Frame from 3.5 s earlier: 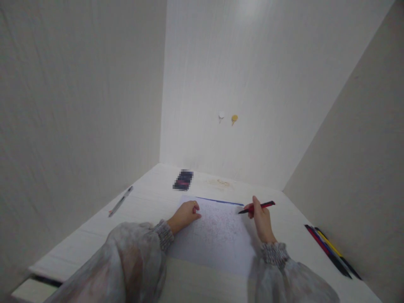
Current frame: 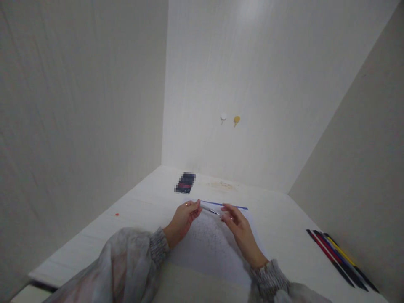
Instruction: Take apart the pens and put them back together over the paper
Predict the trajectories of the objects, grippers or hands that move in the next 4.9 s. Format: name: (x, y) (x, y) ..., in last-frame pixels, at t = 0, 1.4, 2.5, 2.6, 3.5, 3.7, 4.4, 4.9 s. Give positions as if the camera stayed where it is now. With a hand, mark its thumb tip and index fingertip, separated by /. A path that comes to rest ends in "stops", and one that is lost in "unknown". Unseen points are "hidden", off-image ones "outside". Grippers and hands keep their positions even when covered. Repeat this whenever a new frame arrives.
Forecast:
clear pen barrel: (203, 208) (193, 203) (190, 209) (194, 210) hidden hidden (189, 221) hidden
thin black ink refill: (213, 212) (204, 212) (200, 214) (201, 215) (205, 226) stops
left hand: (201, 201)/(196, 209) (197, 197)/(192, 200) (196, 215)/(197, 207) (200, 217)/(204, 210) (200, 211)/(206, 211) (196, 210)/(198, 206) (186, 213)/(187, 211) (201, 227)/(202, 228)
right hand: (226, 215)/(224, 213) (238, 223)/(235, 220) (239, 226)/(237, 222) (230, 226)/(227, 220) (225, 219)/(224, 222) (226, 219)/(225, 223) (233, 223)/(234, 228) (233, 230)/(233, 233)

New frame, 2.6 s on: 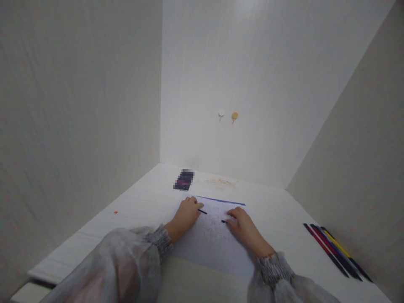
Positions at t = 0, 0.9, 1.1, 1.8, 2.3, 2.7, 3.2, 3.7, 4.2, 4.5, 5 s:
clear pen barrel: (194, 207) hidden hidden (189, 218) hidden hidden hidden hidden hidden hidden (196, 196)
thin black ink refill: (201, 211) (206, 222) (206, 222) (206, 222) (206, 222) (206, 222) (206, 222) (206, 222) (207, 223) (212, 224) (233, 192)
clear pen cap with black tip: (225, 221) (225, 218) (225, 218) (229, 219) (232, 221) stops
left hand: (200, 213)/(204, 207) (200, 208)/(206, 207) (196, 206)/(198, 203) (186, 210)/(187, 208) (202, 223)/(203, 224) (201, 217)/(204, 221) (192, 209)/(185, 209) (197, 201)/(193, 204) (206, 227)/(201, 220) (206, 228)/(204, 221) (197, 194)/(192, 190)
right hand: (230, 221)/(227, 215) (225, 215)/(225, 218) (226, 215)/(226, 219) (234, 219)/(234, 223) (233, 225)/(233, 229) (240, 216)/(242, 219) (244, 216)/(248, 221) (233, 209)/(231, 217) (215, 232)/(214, 231) (220, 233)/(219, 232) (236, 209)/(235, 207)

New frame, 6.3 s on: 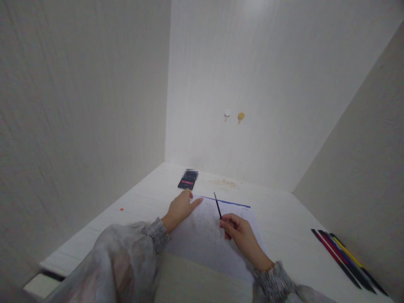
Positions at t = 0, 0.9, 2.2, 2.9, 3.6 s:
clear pen barrel: hidden (197, 197) (206, 201) (210, 207) (206, 202)
thin black ink refill: (218, 206) (211, 217) (205, 204) (209, 210) (204, 206)
clear pen cap with black tip: (236, 224) (236, 224) (236, 224) (227, 220) (218, 216)
left hand: (203, 199)/(194, 198) (196, 188)/(190, 187) (213, 214)/(212, 210) (219, 215)/(215, 222) (216, 212)/(213, 216)
right hand: (221, 223)/(220, 223) (218, 230)/(216, 234) (241, 216)/(241, 222) (218, 223)/(215, 224) (223, 221)/(223, 225)

